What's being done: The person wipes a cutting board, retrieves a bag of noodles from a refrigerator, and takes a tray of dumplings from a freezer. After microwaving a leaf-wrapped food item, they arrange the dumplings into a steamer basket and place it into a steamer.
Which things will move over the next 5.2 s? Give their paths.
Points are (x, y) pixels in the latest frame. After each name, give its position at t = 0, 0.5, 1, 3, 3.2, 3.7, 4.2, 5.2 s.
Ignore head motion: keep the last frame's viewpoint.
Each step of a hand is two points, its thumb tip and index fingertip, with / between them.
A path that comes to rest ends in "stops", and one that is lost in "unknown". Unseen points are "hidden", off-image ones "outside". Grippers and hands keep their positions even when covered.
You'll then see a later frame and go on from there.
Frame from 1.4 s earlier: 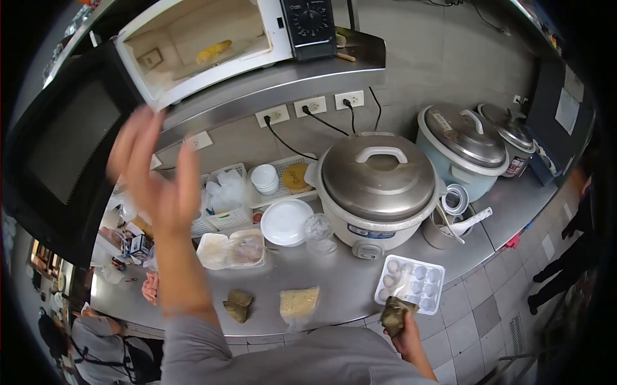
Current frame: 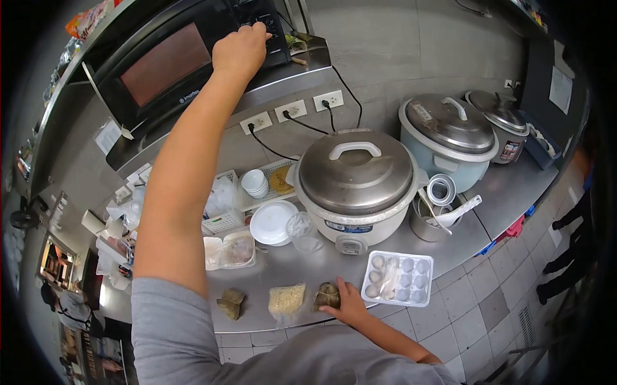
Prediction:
dark leaf-wrapped rice parcel: (327, 296) (323, 297) (323, 297) outside outside hidden hidden hidden
green leaf-wrapped rice parcel: (230, 302) (230, 302) (230, 302) outside hidden hidden hidden hidden
white plastic dumpling tray: (397, 278) (397, 278) (396, 277) (337, 323) outside hidden hidden hidden
white perforated steamer liner: (389, 279) (389, 279) (380, 279) hidden outside hidden hidden hidden
left hand: (270, 32)/(254, 33) (266, 39)/(249, 37) (223, 278)/(215, 263) outside unknown
right hand: (322, 307)/(337, 277) (323, 318)/(328, 282) (334, 310)/(344, 280) (375, 356)/(369, 345) outside unknown

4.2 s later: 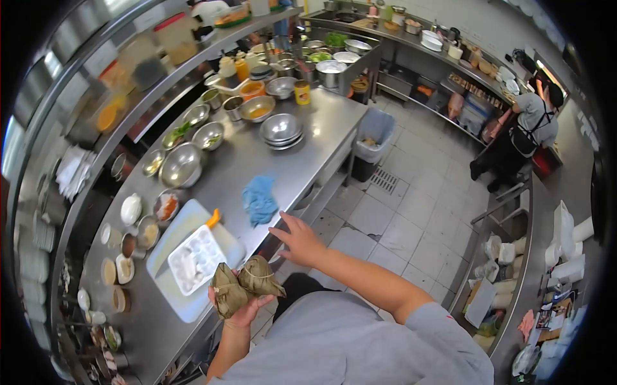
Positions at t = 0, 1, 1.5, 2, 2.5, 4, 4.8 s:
dark leaf-wrapped rice parcel: (260, 277) (411, 97) (403, 69) (396, 42) (377, 33) (283, 25) (255, 19)
green leaf-wrapped rice parcel: (228, 291) (398, 78) (395, 54) (388, 31) (374, 22) (276, 27) (246, 27)
left hand: (209, 284)/(235, 270) (392, 68)/(408, 71) (390, 46)/(402, 47) (382, 24)/(392, 24) (369, 16)/(375, 17) (275, 21)/(275, 23) (246, 21)/(244, 24)
right hand: (282, 251)/(272, 226) (457, 214)/(461, 220) (472, 116)/(475, 118) (421, 69)/(422, 69) (391, 32)/(385, 32) (283, 13)/(280, 15) (254, 12)/(254, 11)

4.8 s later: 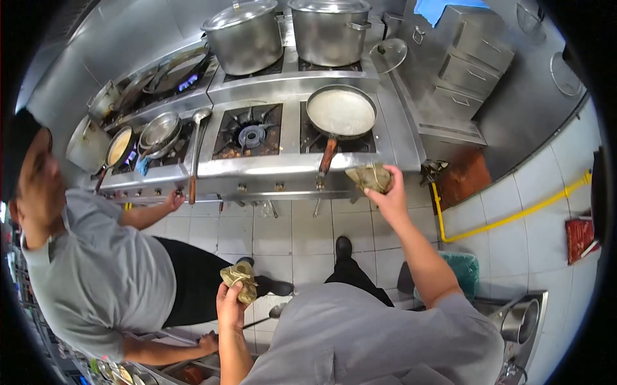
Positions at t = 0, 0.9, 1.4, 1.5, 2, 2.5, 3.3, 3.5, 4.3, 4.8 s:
dark leaf-wrapped rice parcel: (370, 177) (348, 109) (348, 109) (348, 109) hidden hidden hidden hidden hidden hidden
green leaf-wrapped rice parcel: (239, 281) (332, 114) (331, 120) (331, 120) hidden hidden hidden hidden hidden hidden
left hand: (238, 281)/(236, 273) (340, 111)/(324, 102) (286, 174)/(283, 177) (290, 253)/(281, 252) outside outside outside outside outside outside
right hand: (367, 187)/(383, 165) (421, 117)/(425, 109) (405, 226)/(409, 225) (402, 223)/(405, 222) (303, 254)/(307, 251) outside unknown

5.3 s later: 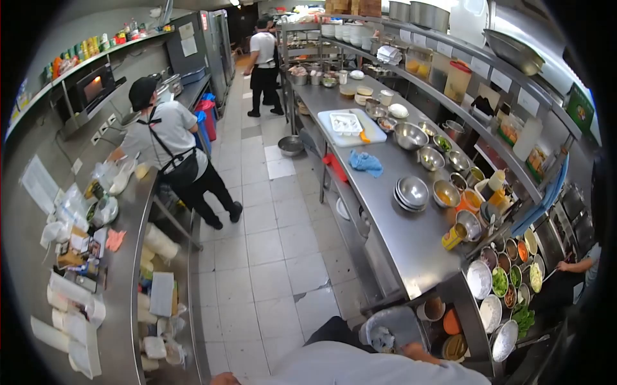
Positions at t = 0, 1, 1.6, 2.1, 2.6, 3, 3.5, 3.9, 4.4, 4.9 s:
light bamboo steamer basket: hidden hidden hidden hidden hidden hidden (334, 83) (334, 103) stops
left hand: (237, 372)/(231, 367) (249, 208)/(248, 214) (293, 101)/(296, 97) (330, 35)/(333, 30) unknown
right hand: (396, 348)/(404, 347) (338, 151)/(347, 141) (347, 151)/(357, 145) (342, 150)/(351, 149) unknown

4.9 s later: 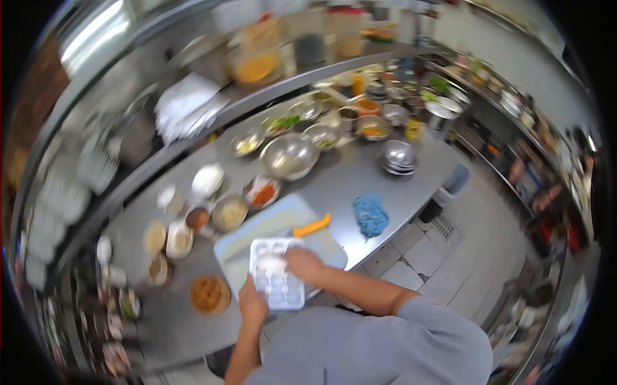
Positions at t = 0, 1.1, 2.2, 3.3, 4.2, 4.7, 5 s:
white perforated steamer liner: (271, 265) (284, 235) (248, 283) (179, 299) (186, 295) (179, 299) (191, 310)
left hand: (260, 291)/(249, 273) (249, 296)/(246, 275) (238, 295)/(225, 288) unknown
right hand: (287, 268)/(284, 257) (289, 238)/(285, 233) (243, 271)/(260, 273) (171, 309)/(176, 312) (174, 308)/(183, 301) (170, 313)/(175, 307) (180, 317)/(184, 315)

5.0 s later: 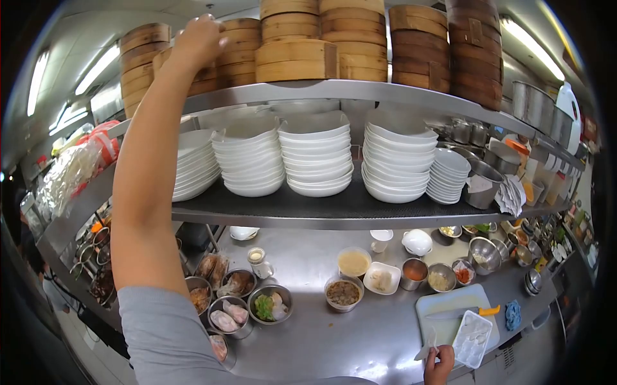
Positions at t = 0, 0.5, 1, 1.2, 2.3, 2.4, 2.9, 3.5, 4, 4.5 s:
brown bamboo steamer basket: (240, 30) (246, 27) (272, 215) (386, 338) (416, 347) stops
white perforated steamer liner: (427, 346) (443, 362) (434, 363) (441, 345) (449, 352) (450, 354) (426, 360) (420, 361) (405, 350) (413, 348)
left hand: (220, 40)/(220, 24) (244, 24)/(234, 10) (306, 228)/(297, 200) (363, 334)/(372, 327) (440, 351)/(438, 355) (444, 352)/(440, 358) (408, 353)/(405, 355) (401, 349)/(391, 342) (393, 342)/(381, 335) (409, 343)/(407, 337)
right hand: (434, 349)/(434, 348) (444, 368)/(445, 372) (449, 360)/(448, 361) (455, 345)/(454, 346) (463, 346)/(460, 346) (458, 351)/(454, 348) (443, 342)/(438, 341) (437, 332)/(435, 340) (414, 356)/(411, 351) (412, 358)/(411, 352)

